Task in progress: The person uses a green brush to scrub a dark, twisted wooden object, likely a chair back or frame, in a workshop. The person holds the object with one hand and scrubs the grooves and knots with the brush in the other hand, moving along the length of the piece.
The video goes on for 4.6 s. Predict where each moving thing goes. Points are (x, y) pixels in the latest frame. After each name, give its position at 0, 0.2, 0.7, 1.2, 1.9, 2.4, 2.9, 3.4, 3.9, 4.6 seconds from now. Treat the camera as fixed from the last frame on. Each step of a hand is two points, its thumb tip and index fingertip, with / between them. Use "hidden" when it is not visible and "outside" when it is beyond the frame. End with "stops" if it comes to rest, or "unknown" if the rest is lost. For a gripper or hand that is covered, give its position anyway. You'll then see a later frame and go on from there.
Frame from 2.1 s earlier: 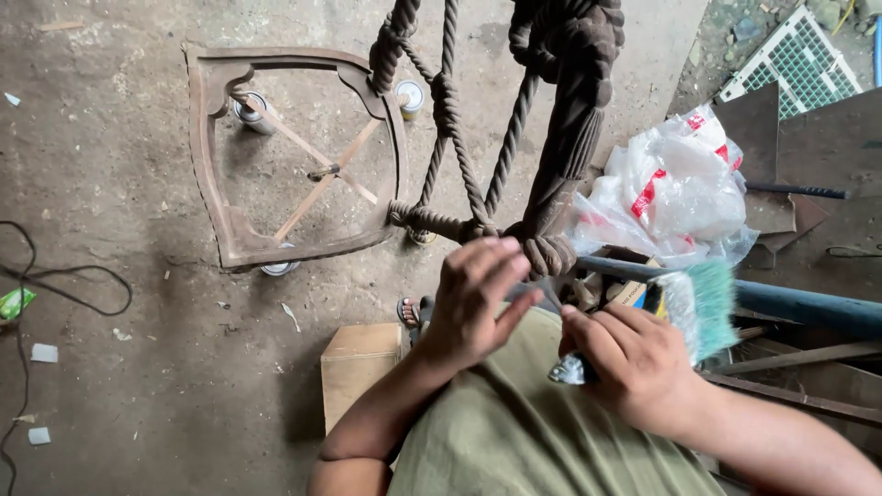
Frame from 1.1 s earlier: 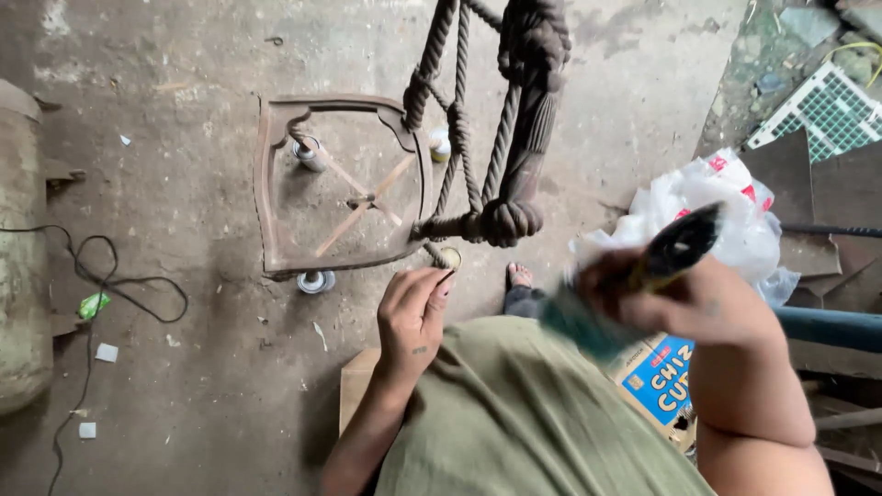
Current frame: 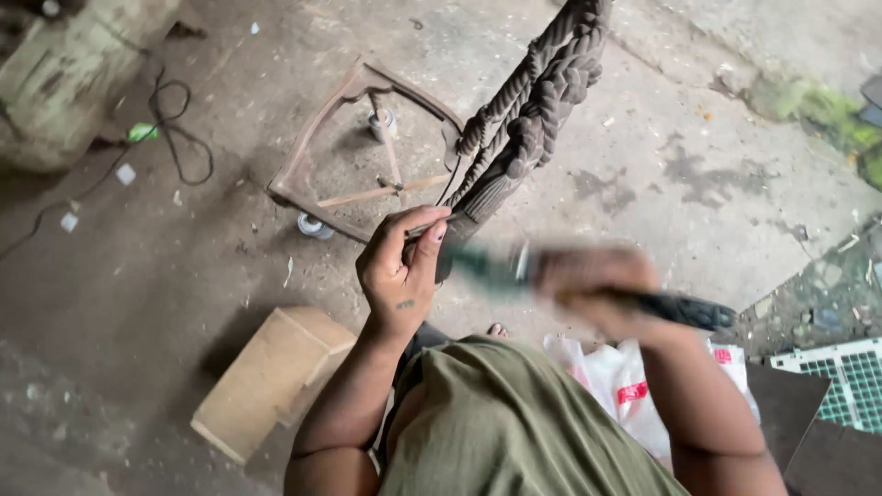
green-bristled paintbrush: (572, 282) (724, 190) (659, 246) (649, 273) (635, 280) (471, 208) (610, 157) (520, 262) (538, 266) (541, 264)
thin metal pick: (433, 225) (460, 210) (462, 167) (463, 128) (472, 139) (421, 111) (444, 93) (476, 109) (485, 108) (483, 110)
left hand: (441, 221)/(444, 212) (458, 222)/(463, 208) (499, 156)/(505, 145) (461, 127)/(470, 126) (457, 158)/(461, 141) (407, 122)/(413, 115) (428, 103)/(438, 94) (472, 112)/(478, 108) (467, 123)/(473, 111) (470, 122)/(473, 110)
right hand: (557, 308)/(543, 294) (690, 181)/(701, 167) (646, 235)/(654, 224) (640, 268)/(671, 251) (625, 277)/(656, 262) (452, 191)/(462, 234) (580, 172)/(583, 155) (500, 276)/(495, 268) (513, 283)/(511, 265) (517, 278)/(514, 258)

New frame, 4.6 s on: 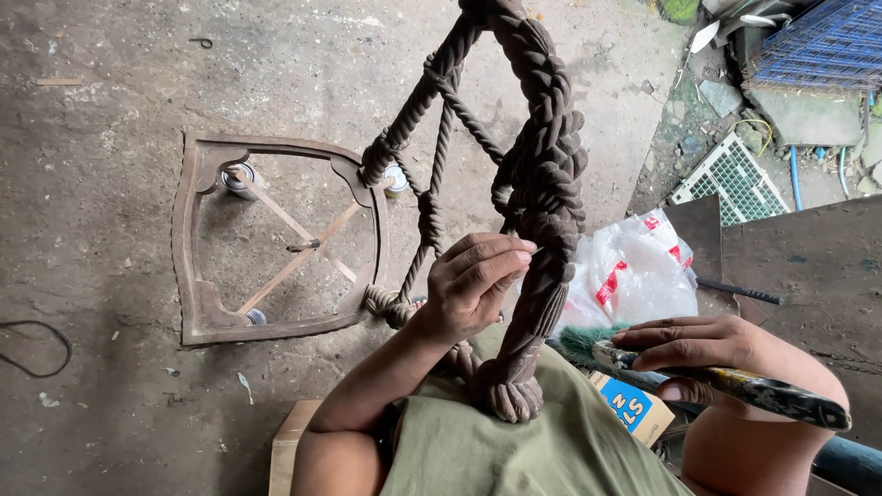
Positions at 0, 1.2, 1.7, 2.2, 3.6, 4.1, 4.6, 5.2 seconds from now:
green-bristled paintbrush: (675, 372) (659, 356) (658, 349) (670, 348) (739, 321) (716, 301) (683, 270) outside
thin metal pick: (536, 249) (536, 245) hidden hidden (534, 264) (527, 276) (507, 285) hidden
left hand: (524, 266)/(528, 257) (520, 259)/(524, 252) (519, 261)/(525, 254) (524, 262)/(528, 256) (512, 289)/(528, 282) (507, 301)/(526, 295) (494, 305)/(499, 302) (394, 316)/(390, 305)
right hand: (663, 398)/(635, 371) (650, 383)/(619, 351) (644, 377)/(613, 349) (660, 374)/(627, 343) (783, 382)/(746, 319) unknown

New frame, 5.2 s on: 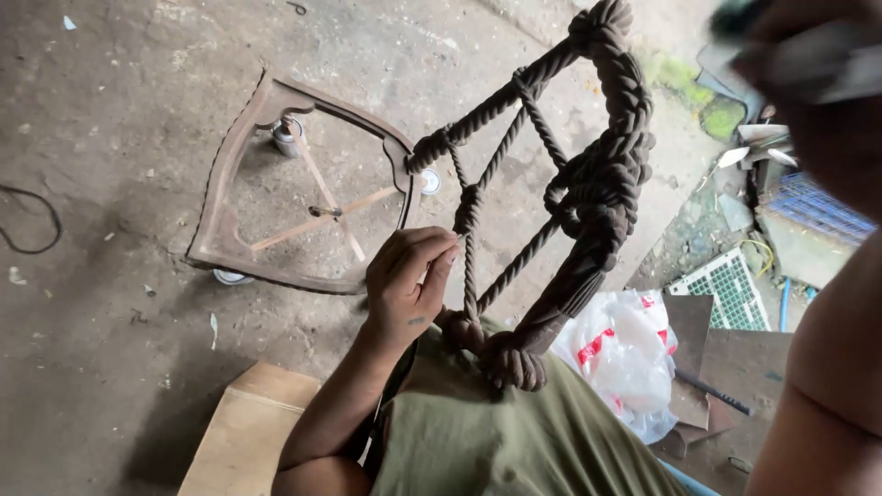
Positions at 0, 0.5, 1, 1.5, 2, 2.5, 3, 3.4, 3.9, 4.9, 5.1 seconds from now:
green-bristled paintbrush: (820, 62) (682, 273) (621, 325) (604, 311) (611, 281) (605, 261) (626, 249) (623, 253) (629, 248) (675, 234) (698, 227)
thin metal pick: hidden hidden (607, 302) (566, 317) (563, 307) (560, 298) (558, 289) hidden hidden (585, 254) (577, 270)
left hand: (452, 251)/(453, 239) (510, 236)/(516, 227) (607, 303)/(606, 298) (570, 323)/(570, 320) (522, 300)/(520, 295) (545, 301)/(544, 299) (561, 292)/(563, 289) (559, 263)/(557, 258) (577, 262)/(578, 257) (585, 257)/(585, 254) (582, 277)/(580, 274)
right hand: (738, 49)/(751, 66) (694, 265)/(712, 269) (609, 330)/(602, 318) (593, 318)/(588, 305) (600, 286)/(595, 272) (590, 266)/(586, 251) (613, 255)/(606, 243) (612, 260)/(603, 248) (616, 255)/(608, 245) (660, 244)/(653, 231) (699, 239)/(688, 214)

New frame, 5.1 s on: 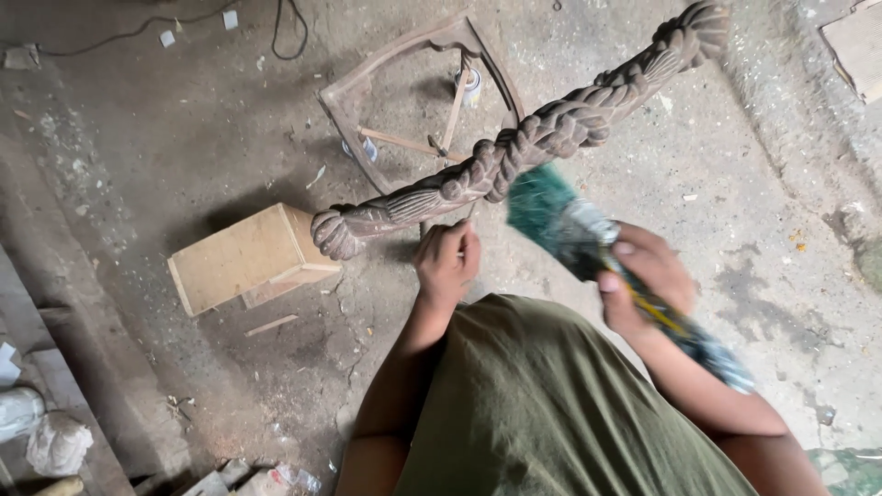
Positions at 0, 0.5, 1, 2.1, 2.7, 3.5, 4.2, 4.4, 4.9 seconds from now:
green-bristled paintbrush: (613, 269) (558, 273) (582, 227) (579, 207) (578, 209) (578, 222) (576, 222) (574, 213) (581, 212)
thin metal pick: (469, 214) (504, 240) (538, 197) (538, 184) (533, 189) (527, 193) (532, 192) (534, 185) (538, 186)
left hand: (467, 223)/(470, 222) (509, 244)/(516, 237) (462, 254)/(458, 247) (474, 180)/(462, 156) (477, 179)/(465, 156) (482, 175)/(468, 155) stops
right hand: (604, 282)/(613, 249) (522, 272)/(523, 253) (545, 211)/(549, 207) (543, 194)/(543, 192) (540, 196)/(540, 194) (538, 210)/(538, 210) (543, 210)/(542, 210) (541, 197)/(539, 194) (547, 200)/(548, 197)

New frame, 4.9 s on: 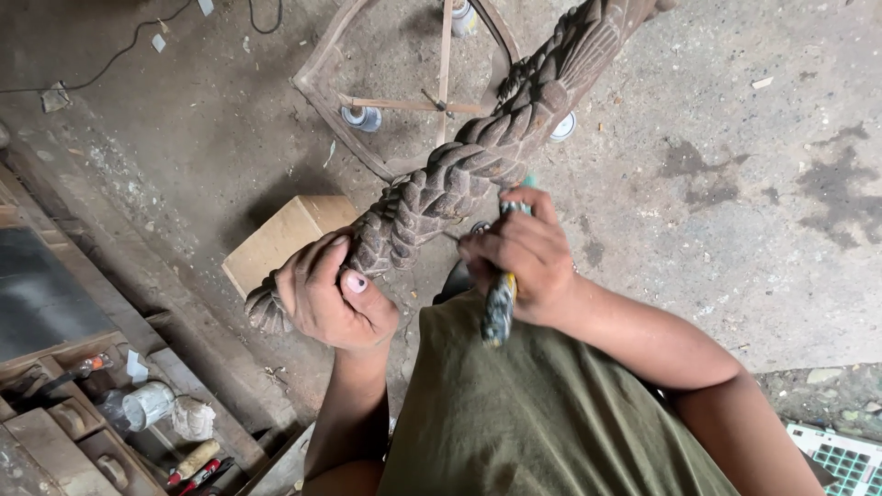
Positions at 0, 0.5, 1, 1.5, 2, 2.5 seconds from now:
green-bristled paintbrush: (509, 262) (510, 255) (500, 271) (451, 327) (437, 332) (463, 346)
thin metal pick: (453, 238) (453, 240) (449, 256) (389, 290) (387, 290) (413, 288)
left hand: (351, 281)/(348, 243) (348, 279)/(346, 241) (303, 303)/(322, 261) (295, 307)/(305, 280) (303, 315)/(313, 286) (304, 317)/(315, 289)
right hand: (467, 253)/(467, 250) (465, 252)/(466, 249) (458, 270)/(457, 266) (407, 310)/(413, 305) (402, 307)/(408, 309) (430, 311)/(432, 315)

